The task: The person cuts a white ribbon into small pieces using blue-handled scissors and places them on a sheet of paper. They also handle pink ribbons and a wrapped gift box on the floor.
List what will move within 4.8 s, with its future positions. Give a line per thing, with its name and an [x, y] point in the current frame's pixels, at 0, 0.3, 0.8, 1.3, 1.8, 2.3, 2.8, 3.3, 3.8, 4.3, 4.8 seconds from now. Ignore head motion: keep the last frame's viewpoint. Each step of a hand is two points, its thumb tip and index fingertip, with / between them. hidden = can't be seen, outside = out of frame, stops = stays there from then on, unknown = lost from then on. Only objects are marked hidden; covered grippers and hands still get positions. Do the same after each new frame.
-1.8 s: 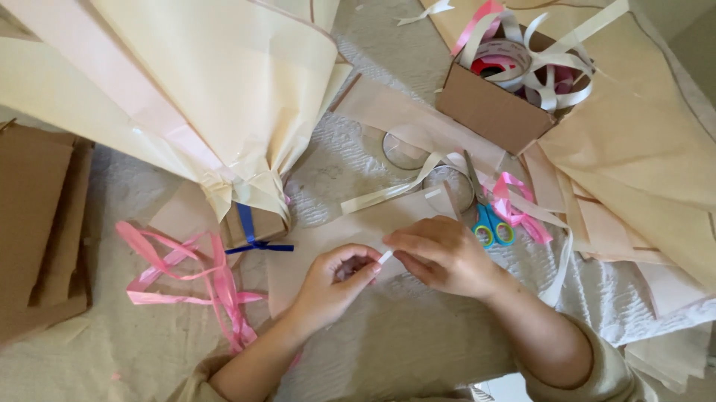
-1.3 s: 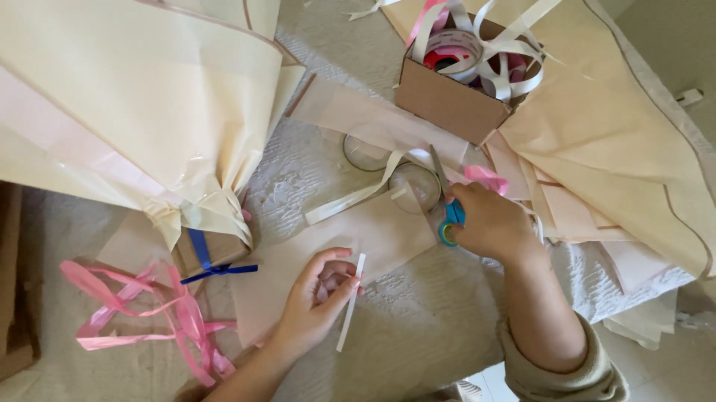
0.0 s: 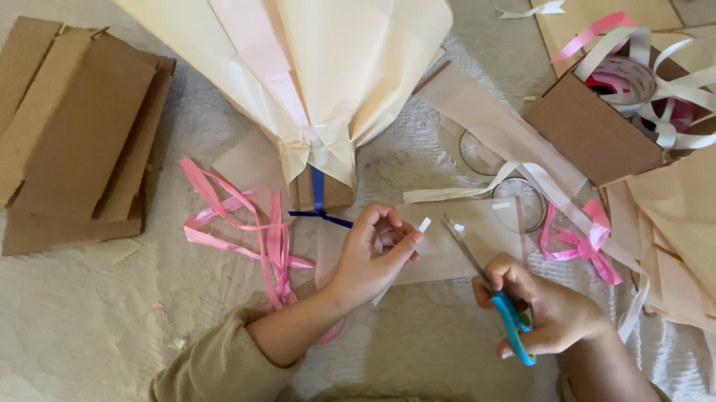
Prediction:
blue-handled scissors: [493, 293] [487, 299] [486, 306] [496, 308] [505, 318] [547, 225] stops
narrow white ribbon strip: [403, 259] [404, 264] [427, 248] [411, 235] [403, 239] [390, 257] [402, 278] [343, 246] hidden hidden hidden
translucent beige paper sheet: [423, 245] [423, 245] [423, 245] [423, 245] [423, 245] [423, 245] [438, 248] stops
tangled long pink ribbon: [257, 240] [257, 240] [257, 240] [257, 240] [257, 240] [257, 240] [257, 240] [257, 240] [241, 237] [252, 244] [252, 257]
small white ribbon piece: hidden hidden hidden [457, 255] [457, 255] [430, 268] [410, 278] [394, 286] [371, 249] [334, 237] hidden
left hand: [418, 237]/[397, 231] [420, 243]/[399, 231] [424, 253]/[398, 240] [420, 239]/[428, 228] [421, 242]/[430, 241] [416, 274]/[415, 241] [423, 293]/[423, 263] [408, 288]/[378, 250] [333, 257]/[327, 254] [339, 259]/[327, 247] [337, 245]/[323, 252]
right hand: [497, 355]/[500, 296] [497, 364]/[492, 304] [492, 351]/[498, 310] [505, 355]/[509, 314] [522, 370]/[521, 325] [541, 258]/[539, 238] [450, 278]/[445, 243] [431, 287]/[423, 263] [398, 252]/[396, 250] [360, 242]/[363, 241] [354, 241]/[367, 239]

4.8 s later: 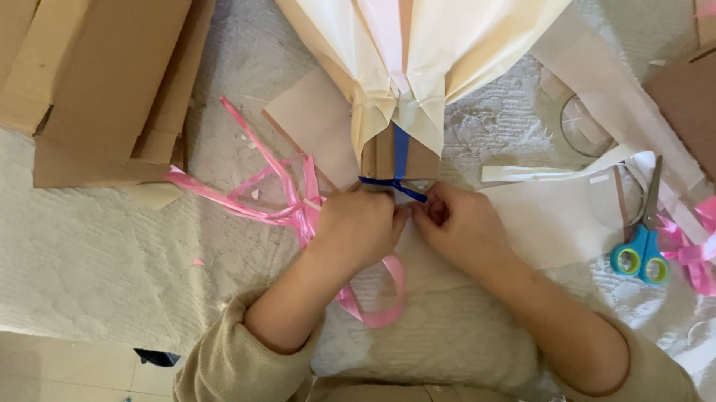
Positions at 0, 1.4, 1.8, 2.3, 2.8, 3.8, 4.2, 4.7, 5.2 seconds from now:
blue-handled scissors: [647, 226] [643, 224] [643, 218] [650, 225] [650, 224] [612, 277] [625, 284] [617, 280] [615, 282]
narrow white ribbon strip: hidden [526, 281] [591, 268] [548, 247] [547, 240] [553, 260] [553, 261] [555, 271] [553, 271]
pink ribbon bow: [694, 250] [694, 250] [694, 250] [694, 250] [661, 228] [710, 237] stops
left hand: [398, 214]/[379, 219] [534, 270]/[561, 253] [591, 259]/[613, 216] [554, 244]/[569, 194] [554, 238]/[563, 179] [557, 260]/[578, 186] [557, 259]/[579, 188] [562, 272]/[587, 193] [558, 271]/[588, 193]
right hand: [415, 210]/[430, 209] [636, 248]/[646, 246] [646, 261]/[647, 234] [657, 268]/[674, 233] [681, 276]/outside [661, 312]/[642, 278] [671, 355]/[643, 286] [654, 341]/[638, 290] [656, 342]/[632, 287]

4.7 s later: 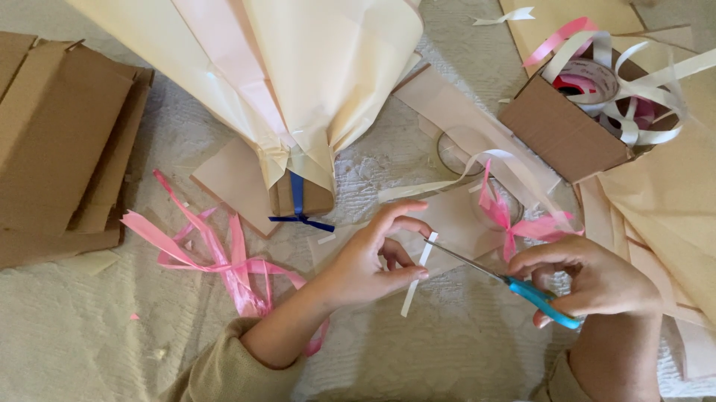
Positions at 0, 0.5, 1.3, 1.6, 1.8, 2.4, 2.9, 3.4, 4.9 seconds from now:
blue-handled scissors: [507, 280] [508, 282] [553, 226] [524, 233] stops
narrow white ribbon strip: [418, 275] [416, 275] [389, 250] hidden hidden hidden hidden hidden [399, 252]
translucent beige paper sheet: [418, 240] [418, 240] [415, 235] [417, 254] [412, 249] [402, 256] [405, 259] [403, 255] [420, 247]
pink ribbon bow: [510, 229] [510, 229] [565, 194] [552, 204] stops
small white ribbon piece: hidden hidden [393, 213] [412, 251] [426, 253] [404, 219] [393, 225] stops
left hand: [426, 275]/[426, 208] [423, 275]/[426, 208] [393, 260]/[405, 201] [407, 269]/[412, 219] [416, 267]/[427, 221] [385, 252]/[390, 236] [384, 252]/[384, 247] [381, 253]/[382, 247] [401, 244]/[404, 219]
right hand: [530, 325]/[509, 283] [533, 327]/[508, 283] [562, 251]/[566, 238] [531, 255]/[526, 240] [450, 254]/[440, 235] [415, 222]/[413, 218] [399, 224]/[402, 219] [408, 217]/[414, 216] [517, 270]/[521, 236]

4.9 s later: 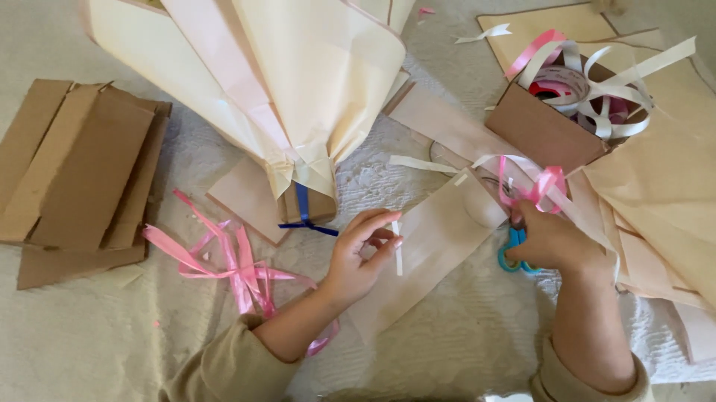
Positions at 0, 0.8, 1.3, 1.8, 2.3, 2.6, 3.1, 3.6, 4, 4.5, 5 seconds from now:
blue-handled scissors: [515, 227] [482, 264] [480, 269] [534, 219] [522, 210] [513, 193] stops
narrow white ribbon strip: [397, 247] [403, 257] [406, 265] [404, 272] hidden hidden hidden hidden hidden hidden hidden
translucent beige paper sheet: [421, 251] [421, 251] [421, 251] [421, 251] [421, 251] [421, 251] [410, 246] [395, 263] [391, 273] [383, 271] [384, 270]
tangled long pink ribbon: [241, 271] [241, 271] [241, 271] [241, 271] [241, 271] [241, 271] [241, 271] [241, 271] [247, 280] stops
small white ribbon piece: hidden hidden hidden [408, 232] [437, 244] [441, 246] [487, 206] [485, 218] [470, 224] [451, 237] [449, 237]
left hand: [398, 240]/[400, 217] [407, 252]/[408, 224] [411, 261]/[415, 233] [409, 261]/[415, 225] [425, 288]/[430, 231] [428, 293]/[432, 232] [415, 287]/[406, 269] [396, 280]/[391, 260] [407, 295]/[382, 267] [402, 288]/[406, 260] [401, 287]/[406, 259]
right hand: [512, 262]/[514, 230] [518, 312]/[507, 266] [511, 305]/[507, 271] [548, 250]/[552, 235] [517, 231]/[517, 214] [446, 259]/[438, 240] [493, 217]/[490, 206] [493, 218]/[490, 206] [480, 226]/[475, 223] [457, 239]/[451, 233] [456, 239]/[455, 230]

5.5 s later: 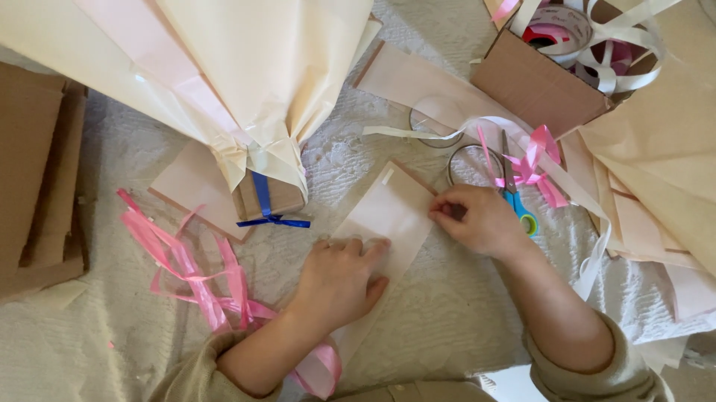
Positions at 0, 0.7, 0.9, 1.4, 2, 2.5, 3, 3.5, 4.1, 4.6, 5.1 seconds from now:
blue-handled scissors: [510, 189] [516, 200] [510, 198] [497, 203] [451, 277] [455, 282] [457, 281] [466, 281] [481, 275] [479, 213] [460, 227]
narrow white ribbon strip: hidden [385, 255] [387, 255] [376, 240] [378, 247] [382, 253] [385, 258] [389, 265] [384, 269] hidden hidden
small white ribbon piece: hidden hidden hidden hidden hidden hidden hidden hidden [392, 233] [396, 269] [401, 265]
left hand: [382, 279]/[386, 245] [384, 248]/[376, 222] [388, 248]/[375, 227] [379, 241]/[369, 228] [387, 250]/[385, 221] [391, 255]/[390, 226] [394, 262]/[394, 230] [398, 269]/[399, 236] [393, 268]/[396, 228] [383, 293]/[395, 249] [378, 280]/[394, 240]
right hand: [435, 219]/[433, 211] [494, 220]/[502, 192] [498, 223]/[498, 186] [524, 226]/[514, 202] [493, 319]/[461, 264] [499, 331]/[464, 274] [497, 323]/[464, 282] [506, 327]/[471, 283] [515, 320]/[494, 290] [498, 245]/[475, 218] [419, 259]/[411, 236]

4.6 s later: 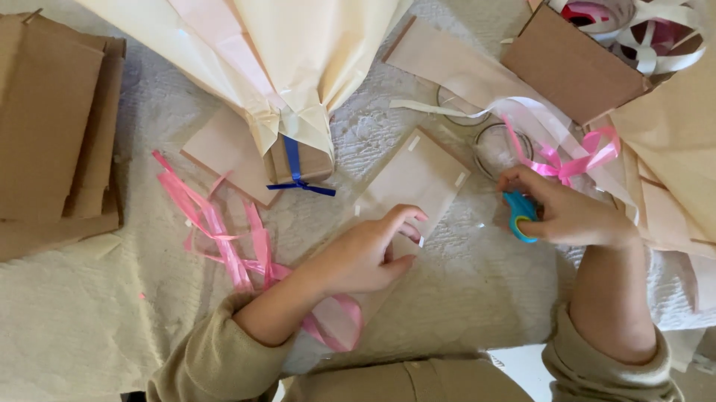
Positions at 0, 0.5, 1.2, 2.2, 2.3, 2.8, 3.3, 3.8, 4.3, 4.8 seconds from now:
blue-handled scissors: [506, 192] [488, 201] [488, 201] [488, 201] [488, 201] [488, 201] [488, 201] [492, 202] [512, 211] [480, 199]
translucent beige paper sheet: [386, 229] [386, 229] [386, 229] [388, 224] [389, 223] [390, 217] [387, 216] [399, 191] [415, 179] [404, 184]
small white ribbon piece: [422, 240] [425, 238] [424, 226] hidden hidden [429, 198] stops
left hand: [408, 262]/[422, 221] [403, 249]/[421, 210] [379, 228]/[387, 201] [394, 256]/[391, 224] [393, 256]/[391, 223] [391, 257]/[397, 241] [391, 255]/[393, 236] [385, 227]/[384, 218] [385, 214]/[381, 202] [385, 206]/[370, 195]
right hand: [521, 225]/[500, 198] [444, 232]/[438, 208] [436, 223]/[435, 223] [414, 248]/[416, 241] [415, 250]/[416, 239] [436, 217]/[437, 209] [421, 236]/[425, 226] [486, 216]/[500, 202] [522, 220]/[529, 215] [513, 205]/[493, 197]

